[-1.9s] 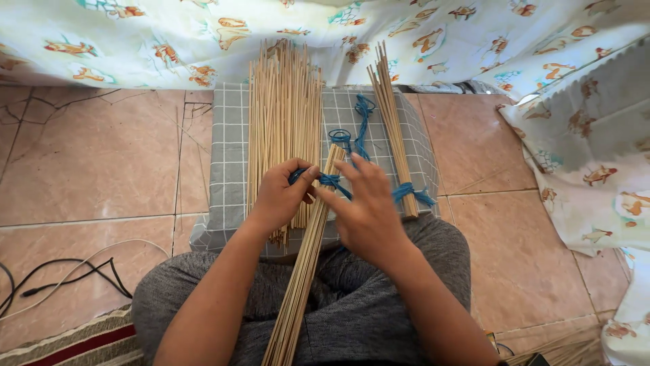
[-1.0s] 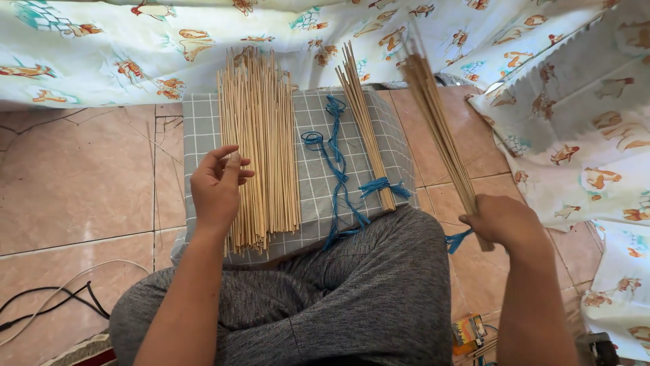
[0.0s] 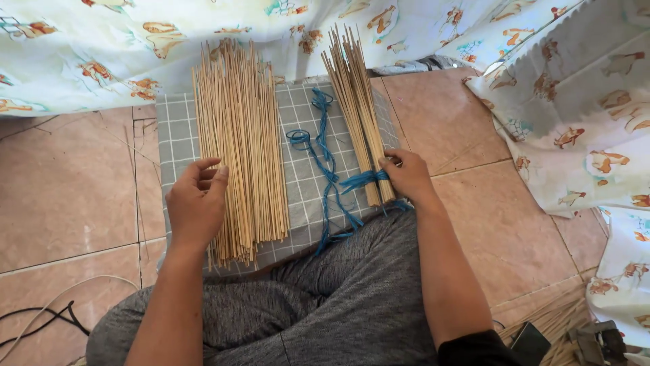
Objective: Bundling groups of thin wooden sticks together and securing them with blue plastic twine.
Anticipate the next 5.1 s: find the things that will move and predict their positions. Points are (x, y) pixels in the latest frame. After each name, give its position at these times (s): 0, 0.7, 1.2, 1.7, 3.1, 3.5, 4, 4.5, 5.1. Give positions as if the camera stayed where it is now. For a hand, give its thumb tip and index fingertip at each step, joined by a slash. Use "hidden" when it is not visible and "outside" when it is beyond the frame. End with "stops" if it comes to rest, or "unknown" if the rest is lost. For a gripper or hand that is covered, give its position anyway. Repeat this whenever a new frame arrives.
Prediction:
bunch of thin wooden sticks: (215, 147) (215, 147) (215, 147) (220, 153) (219, 151) (220, 150) (222, 149) (219, 151) (202, 141)
left hand: (222, 169)/(218, 163) (215, 166)/(208, 160) (224, 185)/(192, 175) (229, 185)/(201, 180) (229, 183)/(203, 158) (229, 182)/(200, 156) (229, 183)/(205, 158) (225, 181)/(224, 161) (225, 163)/(215, 162)
right hand: (380, 161)/(386, 155) (378, 160)/(387, 152) (383, 150)/(395, 145) (388, 147)/(398, 143) (383, 152)/(395, 145) (385, 154)/(395, 146) (383, 154)/(394, 147) stops

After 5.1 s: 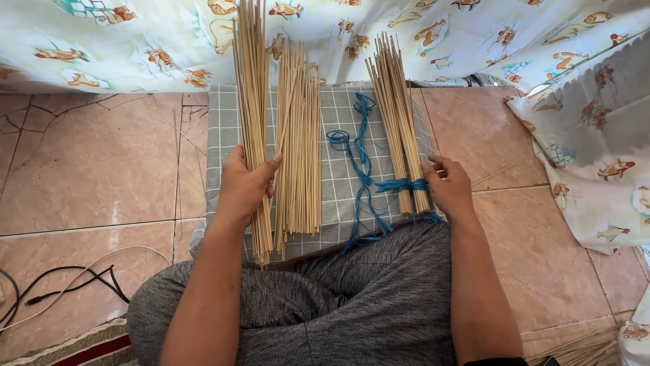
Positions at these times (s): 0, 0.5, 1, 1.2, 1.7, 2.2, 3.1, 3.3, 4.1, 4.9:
bunch of thin wooden sticks: (255, 132) (321, 105) (440, 95) (426, 95) (417, 78) (424, 89) (430, 98) (413, 92) (307, 94) (250, 84)
piece of blue plastic twine: (353, 163) (353, 163) (353, 163) (353, 163) (353, 163) (353, 163) (353, 163) (353, 163) (339, 137) (327, 163)
left hand: (276, 155)/(265, 153) (338, 172)/(330, 163) (376, 189)/(349, 198) (361, 178)/(349, 189) (365, 173)/(351, 190) (371, 178)/(357, 186) (374, 174)/(357, 188) (365, 176)/(348, 192) (317, 168)/(319, 166) (286, 141)/(288, 156)
right hand: (421, 165)/(429, 160) (343, 164)/(373, 97) (335, 144)/(343, 116) (332, 148)/(379, 86) (344, 136)/(361, 102) (348, 140)/(360, 118) (346, 150)/(359, 121) (340, 146)/(346, 126) (337, 140)/(334, 122) (356, 161)/(338, 127)

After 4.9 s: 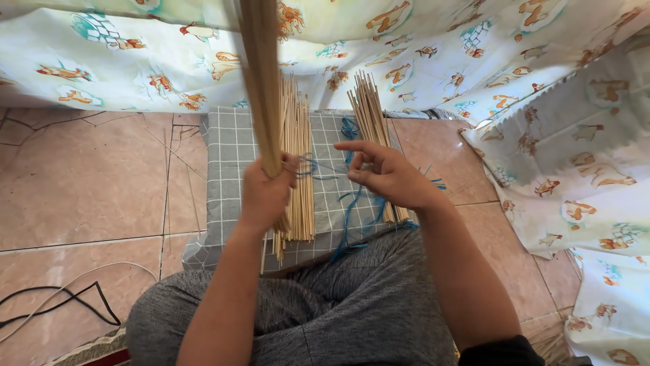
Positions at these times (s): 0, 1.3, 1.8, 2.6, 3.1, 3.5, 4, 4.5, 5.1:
bunch of thin wooden sticks: (264, 107) (265, 115) (268, 119) (276, 128) (256, 197) (230, 200) (227, 218) (203, 220) (242, 241)
piece of blue plastic twine: (333, 174) (432, 177) (333, 198) (347, 197) (356, 209) (355, 214) (350, 227) (374, 208) (396, 195)
left hand: (295, 156)/(295, 169) (306, 162)/(317, 165) (316, 163)/(324, 174) (344, 185)/(303, 146) (353, 246)/(369, 156) (332, 218)/(361, 170) (341, 235)/(362, 179) (308, 213)/(322, 177) (342, 233)/(342, 205)
right hand: (354, 173)/(339, 145) (437, 183)/(430, 165) (304, 243)/(308, 248) (338, 228)/(344, 232) (366, 215)/(377, 220) (363, 233)/(371, 216) (356, 230)/(359, 223) (407, 207)/(394, 210) (407, 185)/(403, 181)

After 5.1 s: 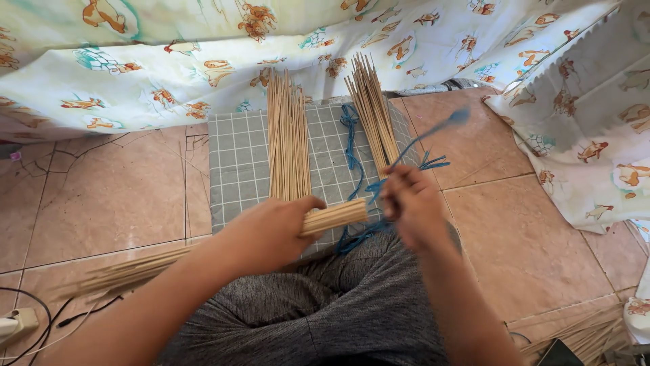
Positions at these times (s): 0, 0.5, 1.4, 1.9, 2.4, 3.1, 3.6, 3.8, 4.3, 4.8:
bunch of thin wooden sticks: (208, 249) (214, 241) (163, 203) (186, 233) (131, 199) (139, 187) (146, 203) (155, 220) (190, 208) (150, 239)
piece of blue plastic twine: (384, 186) (339, 224) (346, 198) (304, 196) (300, 195) (304, 175) (312, 162) (332, 243) (301, 148) (331, 279)
left hand: (311, 234)/(317, 204) (325, 241)/(333, 214) (301, 207)/(294, 201) (281, 216)/(289, 229) (273, 189)/(265, 193) (278, 166)/(267, 174) (277, 164)/(269, 166) (309, 221)/(293, 225) (280, 157)/(279, 163) (302, 263)/(285, 264)
right hand: (392, 176)/(388, 171) (340, 209)/(332, 224) (394, 199)/(375, 194) (330, 226)/(322, 228) (370, 235)/(357, 222) (359, 252)/(359, 243) (333, 258)/(337, 252) (386, 228)/(380, 218) (331, 263)/(336, 264) (424, 154)/(433, 156)

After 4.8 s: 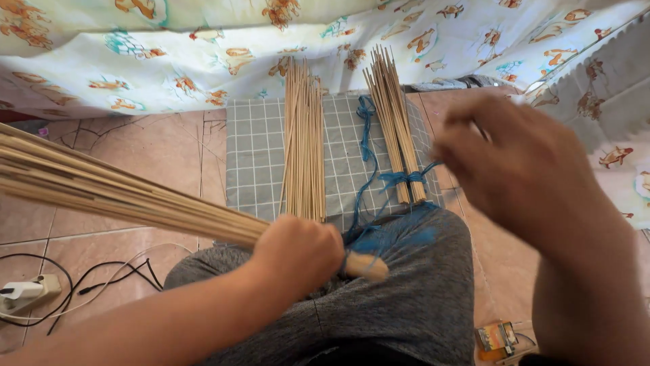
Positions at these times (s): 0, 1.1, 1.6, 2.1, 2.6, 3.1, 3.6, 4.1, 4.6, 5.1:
bunch of thin wooden sticks: (178, 212) (197, 215) (215, 217) (193, 207) (243, 233) (262, 270) (318, 255) (319, 248) (318, 252) (315, 253)
piece of blue plastic twine: (345, 260) (338, 201) (360, 247) (322, 179) (360, 269) (344, 194) (335, 184) (336, 178) (335, 181) (329, 177)
left hand: (317, 246)/(301, 245) (325, 210)/(304, 211) (333, 240)/(327, 244) (294, 179)/(291, 188) (337, 248)/(335, 248) (350, 205)/(333, 197) (344, 188)/(332, 154) (326, 165)/(331, 159) (324, 168)/(327, 173) (324, 169)/(326, 169)
right hand: (445, 142)/(455, 144) (349, 222)/(334, 224) (381, 155)/(373, 159) (342, 244)/(338, 248) (357, 200)/(358, 215) (362, 212)/(356, 226) (349, 176)/(353, 193) (351, 157)/(350, 171) (349, 162)/(347, 173) (333, 184)/(324, 166)

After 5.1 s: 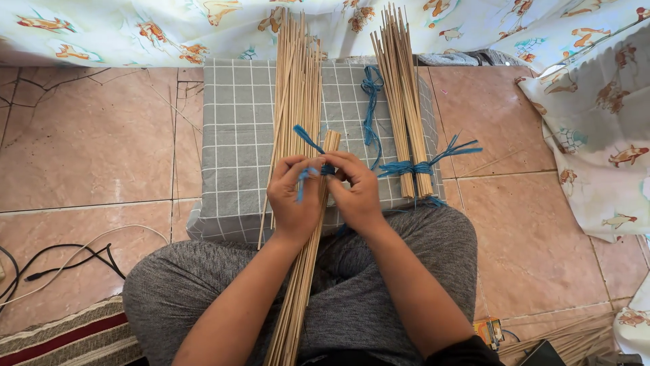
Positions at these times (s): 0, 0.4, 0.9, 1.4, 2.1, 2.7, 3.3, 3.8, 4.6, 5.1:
piece of blue plastic twine: (326, 170) (320, 183) (317, 200) (332, 198) (324, 187) (336, 170) (340, 170) (339, 168) (331, 171) (323, 165)
left hand: (320, 162)/(323, 161) (339, 171)/(337, 141) (307, 170)/(333, 154) (306, 167)/(312, 164) (318, 168)/(325, 169) (328, 191)/(331, 187) (322, 174)/(326, 174) (323, 170)/(328, 170) (320, 167)/(326, 164) (310, 178)/(323, 181)
right hand: (329, 178)/(320, 156) (322, 167)/(313, 163) (329, 174)/(318, 165) (329, 173)/(319, 165) (334, 175)/(325, 162) (331, 170)/(334, 177) (335, 160)/(334, 175) (335, 156)/(334, 167) (341, 154)/(328, 139) (333, 172)/(338, 146)

